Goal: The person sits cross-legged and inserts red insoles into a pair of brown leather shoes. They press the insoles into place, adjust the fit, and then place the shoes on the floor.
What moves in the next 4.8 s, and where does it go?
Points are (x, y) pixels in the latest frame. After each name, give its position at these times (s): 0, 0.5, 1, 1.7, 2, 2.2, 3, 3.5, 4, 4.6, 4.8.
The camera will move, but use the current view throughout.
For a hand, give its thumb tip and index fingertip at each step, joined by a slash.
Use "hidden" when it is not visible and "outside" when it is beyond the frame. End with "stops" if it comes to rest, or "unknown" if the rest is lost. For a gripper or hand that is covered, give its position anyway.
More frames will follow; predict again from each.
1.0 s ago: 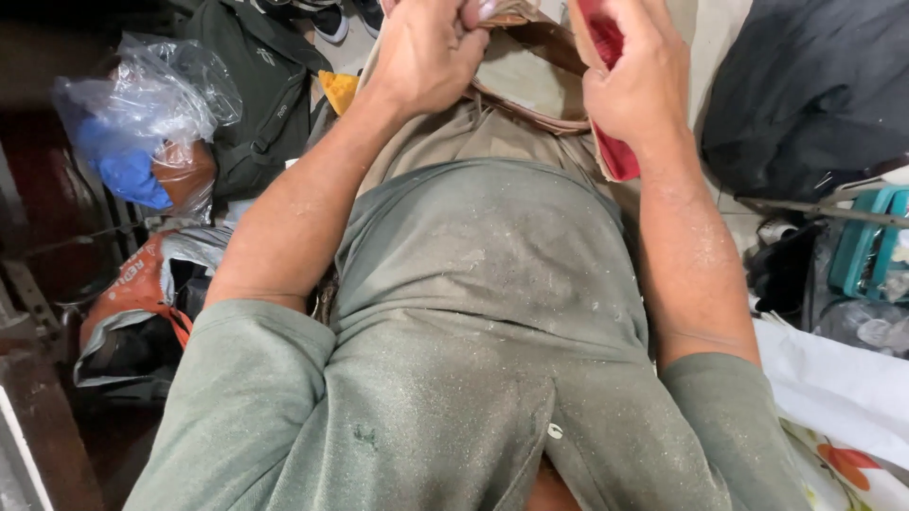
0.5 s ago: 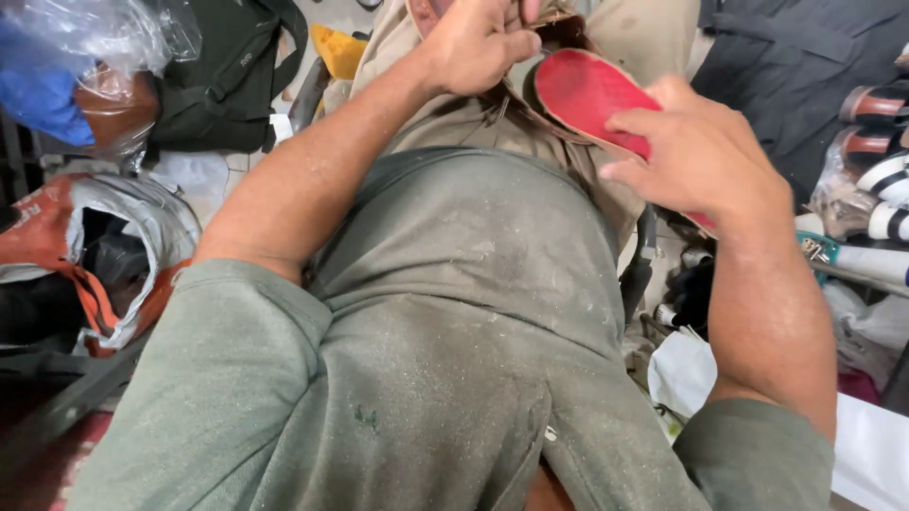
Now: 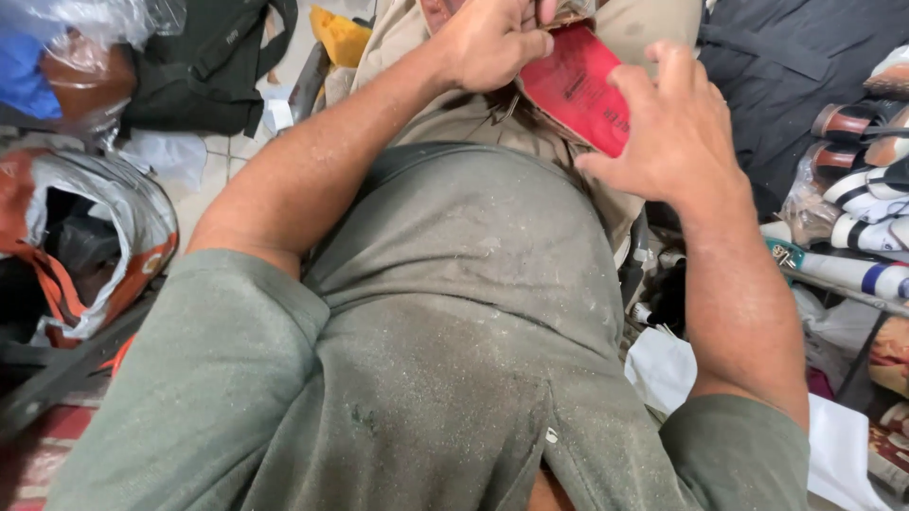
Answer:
red insole: (585, 94) (565, 67) (565, 70) (564, 73) (567, 77) (565, 79) (558, 86) (562, 81) stops
brown leather shoe: (511, 50) (520, 40) (515, 29) (522, 42) (529, 45) (525, 51) (529, 49) (530, 46) (522, 43) (537, 45) (541, 49)
left hand: (546, 42)/(537, 31) (549, 42)/(540, 30) (539, 44)/(537, 29) (543, 41)/(538, 28) (546, 42)/(542, 35) (543, 46)/(541, 37) (533, 94)/(547, 75) (535, 81)/(546, 62) (529, 64)/(538, 47) (537, 103)/(561, 19) (536, 8)/(523, 13)
right hand: (582, 161)/(616, 72) (596, 103)/(594, 99) (545, 86)/(559, 46) (620, 28)/(630, 41) (625, 152)/(597, 120) (628, 152)/(592, 112) (576, 129)/(580, 127) (588, 137)/(585, 139) (545, 115)/(519, 97) (568, 141)/(573, 77) (571, 146)/(595, 130)

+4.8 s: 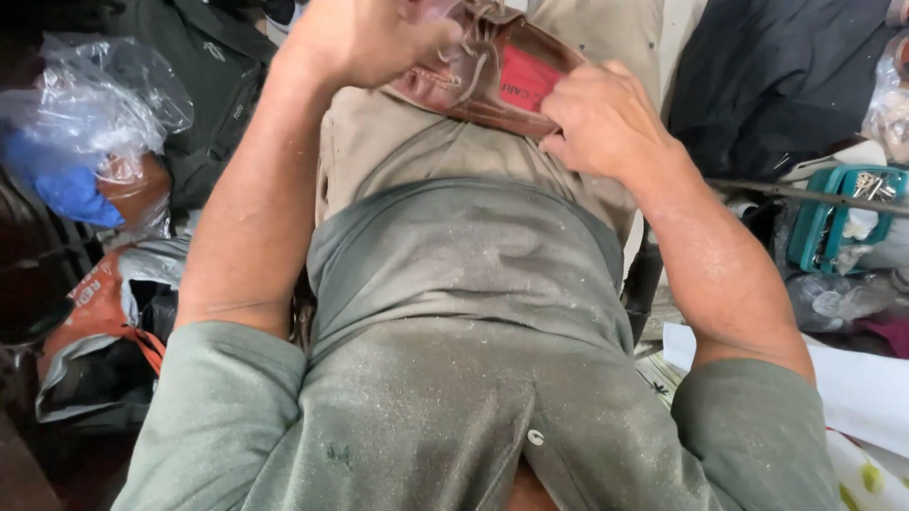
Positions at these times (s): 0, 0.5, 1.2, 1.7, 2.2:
brown leather shoe: (476, 68) outside hidden hidden hidden
left hand: (449, 38)/(440, 46) outside (503, 18)/outside (455, 87)/(450, 33) (438, 79)/outside
right hand: (542, 147)/(562, 126) (715, 45)/(779, 56) (644, 137)/(653, 133) (629, 135)/(634, 128) (650, 111)/(660, 108)

